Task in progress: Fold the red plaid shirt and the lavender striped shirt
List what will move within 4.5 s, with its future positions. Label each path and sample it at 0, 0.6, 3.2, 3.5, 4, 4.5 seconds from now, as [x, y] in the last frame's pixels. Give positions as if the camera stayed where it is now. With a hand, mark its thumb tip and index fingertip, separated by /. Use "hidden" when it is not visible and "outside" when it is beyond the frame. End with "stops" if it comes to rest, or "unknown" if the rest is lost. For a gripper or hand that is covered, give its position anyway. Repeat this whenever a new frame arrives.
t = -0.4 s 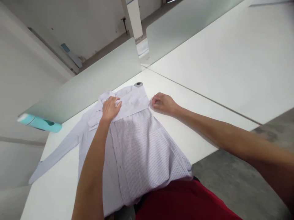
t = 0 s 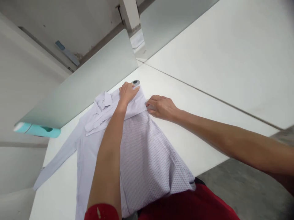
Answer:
lavender striped shirt: [124, 148] [125, 146] [130, 148] [128, 149] [123, 150] [121, 150]
left hand: [138, 88]/[135, 89] [138, 85]/[136, 87] [87, 128]/[86, 131] [93, 130]/[89, 129] [91, 127]/[85, 128] [80, 120]/[77, 119]
right hand: [149, 110]/[147, 107] [146, 106]/[147, 108] [154, 104]/[154, 103] [154, 104]/[154, 103] [155, 102]/[151, 101] [155, 101]/[151, 100]

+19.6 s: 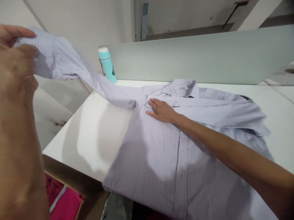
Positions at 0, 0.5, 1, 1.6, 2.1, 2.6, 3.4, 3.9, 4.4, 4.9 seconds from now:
lavender striped shirt: [184, 141] [178, 144] [182, 149] [207, 160] [198, 163] [207, 173] [202, 172] [205, 174] [203, 173] [197, 170]
right hand: [146, 112]/[147, 102] [146, 111]/[146, 102] [174, 108]/[167, 104] [249, 96]/[264, 53] [224, 91]/[231, 92] [252, 90]/[250, 97] [272, 98]/[246, 102] [257, 103]/[233, 100] [270, 113]/[236, 114] [254, 116]/[229, 115]

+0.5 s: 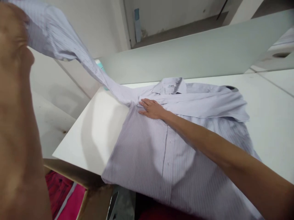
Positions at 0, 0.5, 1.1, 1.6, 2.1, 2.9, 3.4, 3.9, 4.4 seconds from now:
lavender striped shirt: [172, 139] [172, 143] [184, 148] [177, 151] [178, 156] [177, 157] [178, 158] [177, 157] [175, 156]
right hand: [139, 112]/[139, 103] [159, 106]/[155, 103] [206, 91]/[212, 55] [189, 88]/[195, 89] [195, 88]/[202, 92] [195, 93]/[195, 97] [200, 97]/[188, 95] [208, 103]/[189, 107] [207, 106]/[191, 108]

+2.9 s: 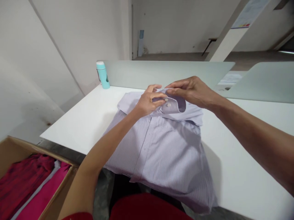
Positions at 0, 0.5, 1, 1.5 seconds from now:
left hand: [166, 101]/[167, 99] [170, 103]/[165, 105] [167, 103]/[164, 105] [166, 99]/[164, 103]
right hand: [163, 92]/[165, 97] [168, 97]/[163, 96] [171, 101]/[162, 103] [172, 105]/[164, 105]

